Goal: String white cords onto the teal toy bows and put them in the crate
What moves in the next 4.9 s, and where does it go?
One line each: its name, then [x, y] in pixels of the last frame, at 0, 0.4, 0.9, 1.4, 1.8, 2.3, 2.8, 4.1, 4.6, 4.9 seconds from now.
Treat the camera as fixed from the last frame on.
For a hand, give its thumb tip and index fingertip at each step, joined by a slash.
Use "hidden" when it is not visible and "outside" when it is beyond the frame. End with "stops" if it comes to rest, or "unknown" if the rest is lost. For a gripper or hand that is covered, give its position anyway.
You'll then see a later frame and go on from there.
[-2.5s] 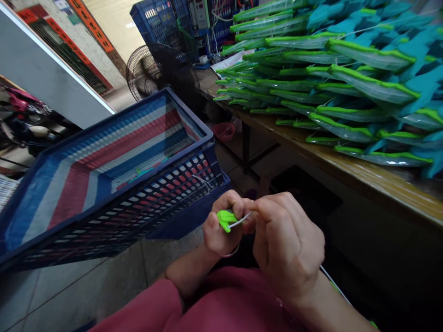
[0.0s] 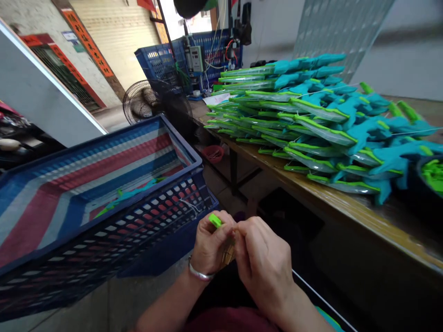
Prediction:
teal and green toy bow: [216, 221] [213, 218] [212, 231] [208, 239] [208, 239] [210, 235] [230, 259] [250, 291] [253, 286] [254, 287]
white cord: [305, 283] [306, 286] [221, 234] [215, 240] [215, 241] [207, 244] [303, 267] [244, 212] stops
left hand: [230, 225]/[230, 233] [232, 222]/[227, 232] [231, 240]/[221, 235] [230, 248]/[216, 242] [228, 250]/[217, 241] [223, 241]/[221, 239] [238, 225]/[239, 216] [239, 210]/[241, 219] [242, 209]/[242, 217] [244, 205]/[243, 216]
right hand: [239, 231]/[235, 241] [239, 235]/[231, 236] [236, 234]/[226, 238] [227, 238]/[220, 241] [226, 238]/[223, 245] [223, 237]/[216, 242] [232, 218]/[228, 221] [237, 213]/[245, 216] [238, 211]/[249, 219] [243, 211]/[246, 219]

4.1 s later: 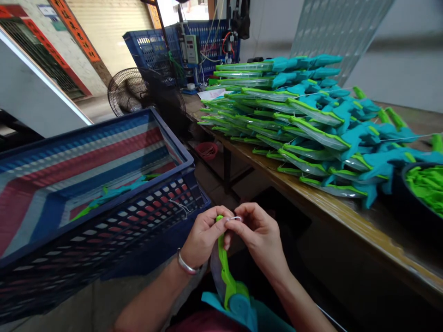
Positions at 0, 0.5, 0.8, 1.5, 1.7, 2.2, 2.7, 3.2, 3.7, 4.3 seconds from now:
teal and green toy bow: [239, 306] [243, 300] [244, 300] [244, 300] [244, 302] [245, 305] [245, 307] [246, 308] [247, 310] [250, 312]
white cord: [235, 219] [233, 217] [236, 215] [236, 226] [238, 231] [241, 236] [237, 222] [238, 222] [241, 226] [246, 232]
left hand: [231, 217]/[232, 225] [233, 215]/[234, 223] [236, 211]/[235, 221] [236, 211]/[232, 223] [237, 213]/[232, 220] [237, 217]/[233, 224] [237, 215]/[234, 225] [236, 213]/[232, 226] [238, 214]/[234, 226] [240, 216]/[234, 230]
right hand: [228, 220]/[236, 222] [230, 217]/[241, 225] [235, 217]/[238, 226] [240, 217]/[240, 224] [240, 216]/[239, 222] [240, 221]/[236, 222] [242, 221]/[240, 228] [241, 221]/[242, 225] [236, 226]/[240, 217] [256, 233]/[255, 239]

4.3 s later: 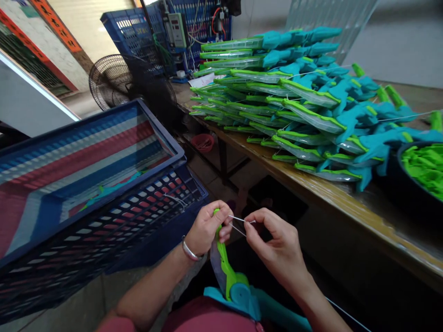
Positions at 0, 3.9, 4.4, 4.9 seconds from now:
right hand: [248, 222]/[247, 229] [269, 248]/[267, 250] outside [410, 168]/[411, 168]

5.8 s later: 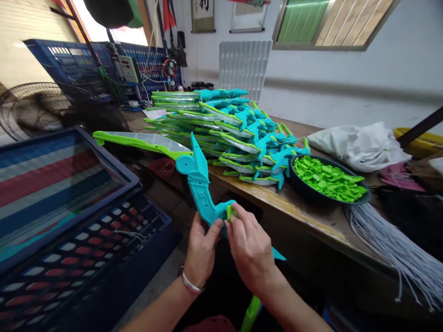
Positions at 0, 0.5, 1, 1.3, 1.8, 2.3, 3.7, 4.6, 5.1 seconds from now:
teal and green toy bow: [216, 214] [208, 218] [209, 218] [210, 220] [219, 227] [236, 228] [222, 231] [219, 245] [216, 245]
small green plastic clip: [229, 213] [220, 221] [222, 221] [221, 221] [230, 229] [250, 233] [219, 236] hidden hidden
small green plastic clip: hidden hidden hidden hidden hidden hidden hidden [250, 224] [223, 242]
left hand: [221, 218]/[215, 208] [215, 226]/[213, 210] [217, 226]/[218, 209] [223, 223]/[226, 210] [232, 234]/[233, 220] [252, 240]/[249, 226] [221, 226]/[219, 220] [213, 233]/[223, 231] [214, 242]/[216, 234]
right hand: [231, 224]/[226, 220] [223, 226]/[220, 217] [224, 231]/[221, 223] [228, 227]/[221, 220] [228, 228]/[228, 217] [248, 234]/[248, 222] [330, 184]/[334, 183] [258, 226]/[251, 228] [228, 246]/[221, 244]

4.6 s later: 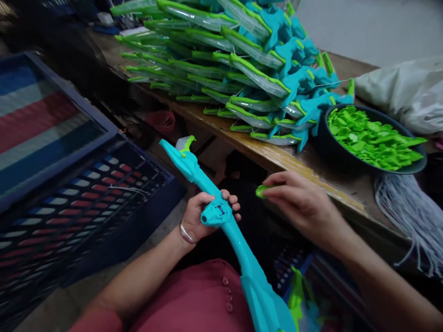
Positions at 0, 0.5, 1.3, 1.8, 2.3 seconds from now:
teal and green toy bow: [220, 210] [217, 210] [218, 227] [222, 230] [225, 230]
small green plastic clip: [262, 192] [225, 208] [229, 233] stops
left hand: [214, 197]/[225, 196] [215, 207]/[218, 198] [221, 230]/[223, 219] stops
right hand: [272, 195]/[262, 196] [231, 212]/[222, 210] [232, 245]/[228, 241] [233, 248]/[230, 243] [223, 256]/[231, 231]

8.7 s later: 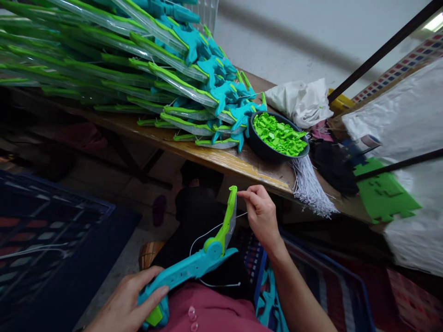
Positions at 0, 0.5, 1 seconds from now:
right hand: [246, 195]/[235, 196] [242, 192]/[240, 184] [240, 190]/[236, 189]

